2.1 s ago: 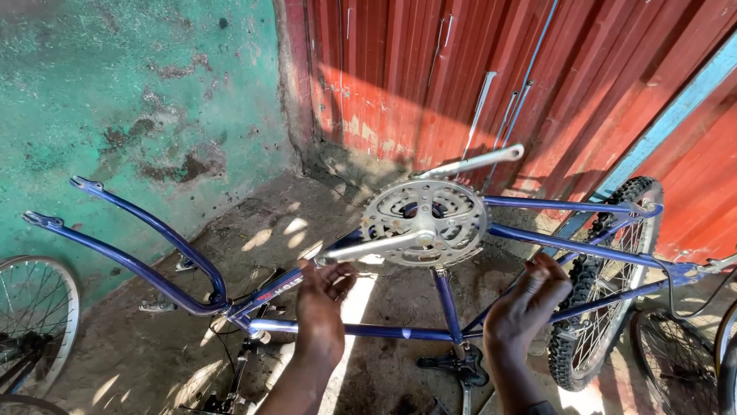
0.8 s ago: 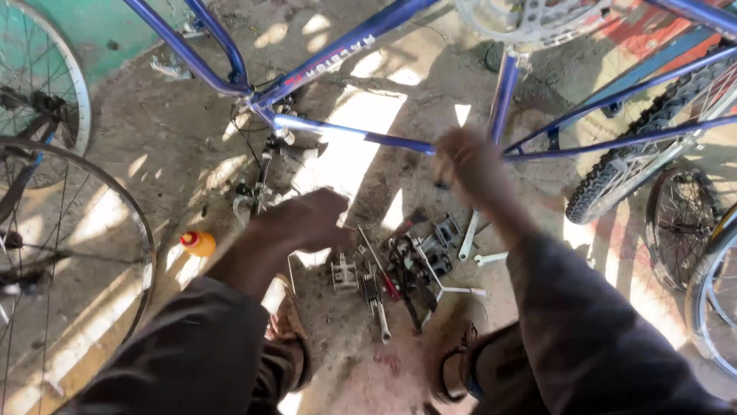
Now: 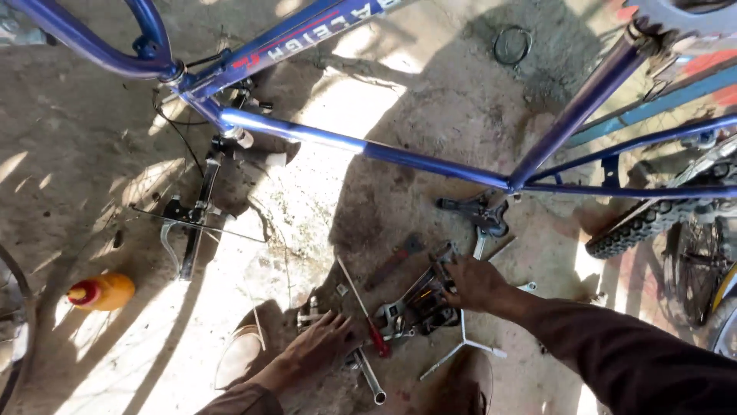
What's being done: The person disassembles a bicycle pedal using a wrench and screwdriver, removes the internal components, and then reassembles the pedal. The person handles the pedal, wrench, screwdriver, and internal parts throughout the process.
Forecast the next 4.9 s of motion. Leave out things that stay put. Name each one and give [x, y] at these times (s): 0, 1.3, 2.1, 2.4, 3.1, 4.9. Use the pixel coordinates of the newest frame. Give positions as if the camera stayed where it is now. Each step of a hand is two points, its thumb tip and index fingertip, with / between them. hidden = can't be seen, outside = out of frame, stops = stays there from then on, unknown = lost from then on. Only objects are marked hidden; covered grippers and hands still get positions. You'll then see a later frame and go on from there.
silver metal cage pedal: [435, 304] [493, 255] stops
red-handled screwdriver: [367, 317] [367, 317] [361, 273] [349, 289] [404, 327] [384, 306]
black plastic pedal: hidden [449, 284] [445, 284] [444, 284] [491, 270] [462, 291]
left hand: [342, 337]/[357, 327] [318, 348]/[323, 336] [312, 321]/[320, 294] [332, 352]/[338, 331] [407, 346]/[410, 321] [337, 304]/[351, 315]
right hand: [449, 293]/[450, 268] [438, 299]/[436, 301] [391, 255]/[392, 249] [456, 269]/[454, 262] [496, 248]/[478, 222] unknown

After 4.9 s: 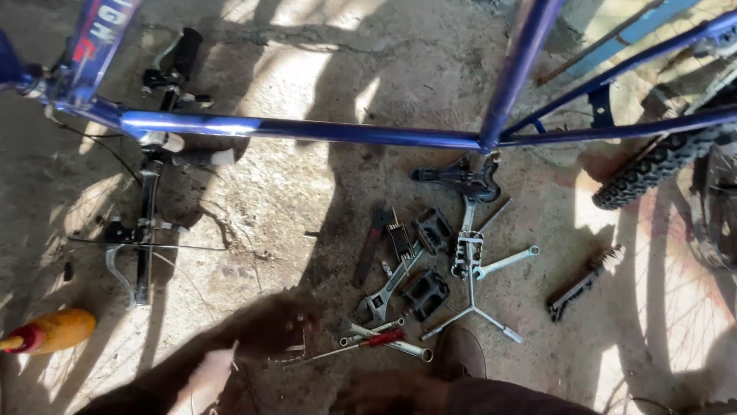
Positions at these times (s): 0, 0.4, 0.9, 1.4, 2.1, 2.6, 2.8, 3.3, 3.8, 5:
silver metal cage pedal: [468, 254] [468, 254] [468, 254] [471, 252] [308, 322] [306, 338] [331, 360] [312, 275] [325, 292] [326, 350]
silver metal cage pedal: [294, 340] [294, 340] [294, 340] [294, 340] [294, 340] [294, 340] [294, 340] [294, 340] [294, 340] [388, 272]
dark folding hex key multi-tool: [400, 240] [403, 232] [457, 266] [433, 272] [396, 281] [385, 262] [374, 284] [410, 308] [364, 322] [403, 301]
Y-shaped socket wrench: [472, 308] [472, 308] [472, 308] [472, 308] [414, 340] [468, 309] stops
black and red brush: [370, 246] [370, 246] [370, 246] [370, 246] [370, 246] [370, 246] [377, 244] [388, 293] [388, 293] hidden
left hand: [298, 327]/[313, 338] [333, 323]/[335, 336] [309, 352]/[313, 351] [321, 356]/[326, 358] [309, 298]/[315, 290] [313, 342]/[321, 336] [344, 372]/[347, 362] [320, 286]/[322, 283] [312, 278]/[320, 257] [319, 337]/[332, 334]

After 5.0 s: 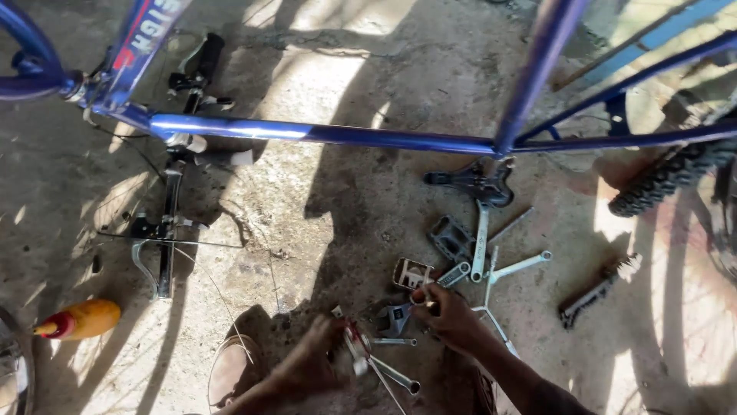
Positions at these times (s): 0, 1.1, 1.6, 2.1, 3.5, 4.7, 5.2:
silver metal cage pedal: [351, 346] [215, 346] [182, 275] [141, 333] [301, 359] outside outside
dark folding hex key multi-tool: [428, 302] [392, 388] [269, 389] [306, 360] [389, 405] [434, 303] [398, 370]
left hand: [346, 333]/[358, 331] [91, 252]/[164, 274] [129, 231]/[163, 206] [176, 254]/[132, 334] [310, 307]/[321, 287] [382, 381]/[383, 394] outside
right hand: [415, 313]/[417, 305] [351, 360]/[322, 283] outside/[231, 348] [247, 383]/[259, 336] [335, 387]/[328, 348] [464, 254]/[444, 242] [391, 323]/[360, 292]

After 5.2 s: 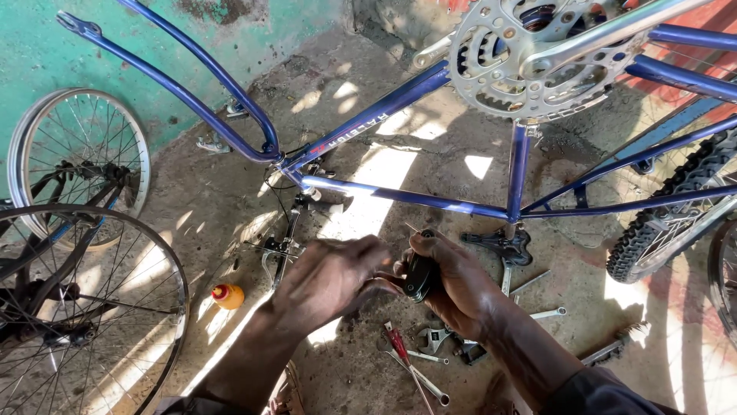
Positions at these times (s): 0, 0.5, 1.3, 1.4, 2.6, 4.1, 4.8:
silver metal cage pedal: [367, 284] [360, 253] [345, 256] [347, 256] [366, 260] [370, 268] [363, 253]
dark folding hex key multi-tool: [420, 274] [418, 279] [386, 320] [388, 322] [432, 302] [429, 293] [426, 281]
left hand: [361, 268]/[367, 256] [389, 264]/[370, 237] [344, 195]/[358, 212] [349, 197]/[360, 209] [380, 240]/[371, 251] [379, 244]/[370, 244] [375, 276]/[367, 246]
right hand: [419, 241]/[405, 244] [410, 254]/[400, 249] [375, 289]/[386, 316] [375, 290]/[384, 315] [417, 258]/[408, 274] [423, 255]/[418, 283] [422, 258]/[405, 269]

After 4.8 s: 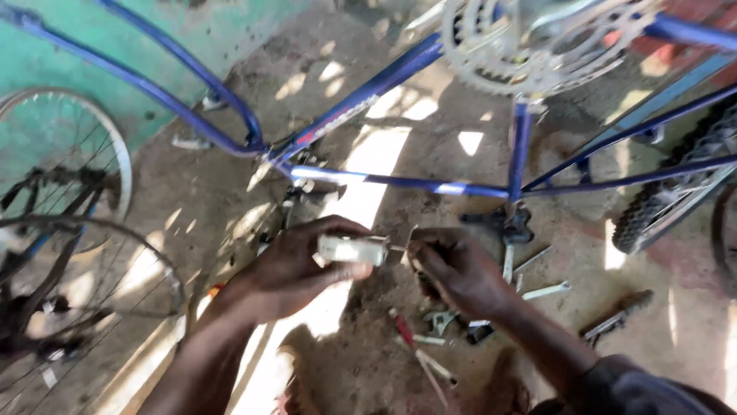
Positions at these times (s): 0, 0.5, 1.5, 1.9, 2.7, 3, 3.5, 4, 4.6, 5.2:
silver metal cage pedal: [352, 250] [365, 256] [336, 250] [337, 249] [348, 245] [343, 266] [363, 261] [376, 255] [372, 240] [365, 254]
dark folding hex key multi-tool: [421, 274] [425, 289] [421, 293] [414, 325] [424, 323] [406, 319] [425, 298] [450, 297] [450, 300] [440, 288]
left hand: [366, 274]/[358, 241] [362, 259]/[365, 237] [361, 239]/[348, 224] [364, 241]/[361, 223] [381, 271]/[374, 252] [372, 253]/[371, 246] [377, 247]/[379, 246] [373, 259]/[390, 233] [394, 266]/[392, 205] [382, 264]/[390, 201]
right hand: [417, 250]/[399, 263] [408, 276]/[423, 302] [402, 278]/[411, 302] [391, 286]/[394, 305] [395, 273]/[397, 303] [388, 300]/[404, 318] [415, 270]/[423, 295] [430, 243]/[427, 274] [424, 247]/[430, 277] [425, 246]/[421, 272]

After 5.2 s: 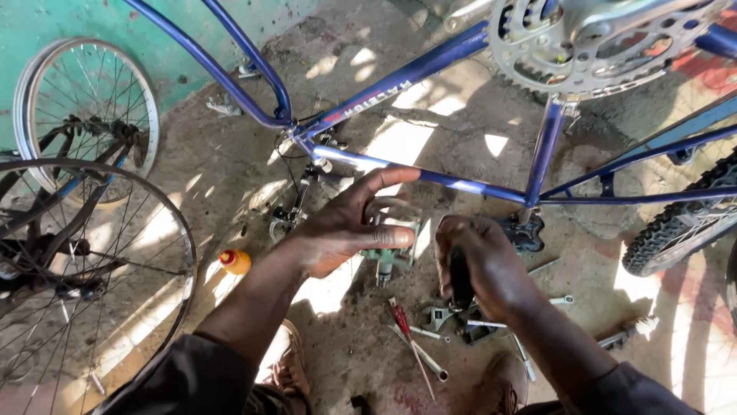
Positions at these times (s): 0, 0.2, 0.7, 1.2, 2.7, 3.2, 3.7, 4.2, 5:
silver metal cage pedal: [390, 235] [404, 232] [382, 212] [380, 213] [386, 221] [377, 220] [360, 216] [379, 226] [383, 223]
dark folding hex key multi-tool: [459, 277] [480, 261] [448, 267] [456, 262] hidden [444, 312] [423, 277] [447, 289] [456, 297]
left hand: [408, 246]/[418, 187] [395, 282]/[433, 184] [384, 205]/[386, 211] [404, 202]/[398, 213] [401, 219]/[400, 192] [400, 214]/[390, 214] [394, 207]/[372, 205] [403, 217]/[398, 223] [401, 232]/[405, 214]
right hand: [448, 235]/[442, 259] [458, 215]/[464, 238] [437, 243]/[431, 263] [431, 251]/[442, 277] [419, 257]/[427, 284] [422, 281]/[400, 283] [409, 285]/[408, 269] [429, 230]/[418, 270] [434, 232]/[428, 268]

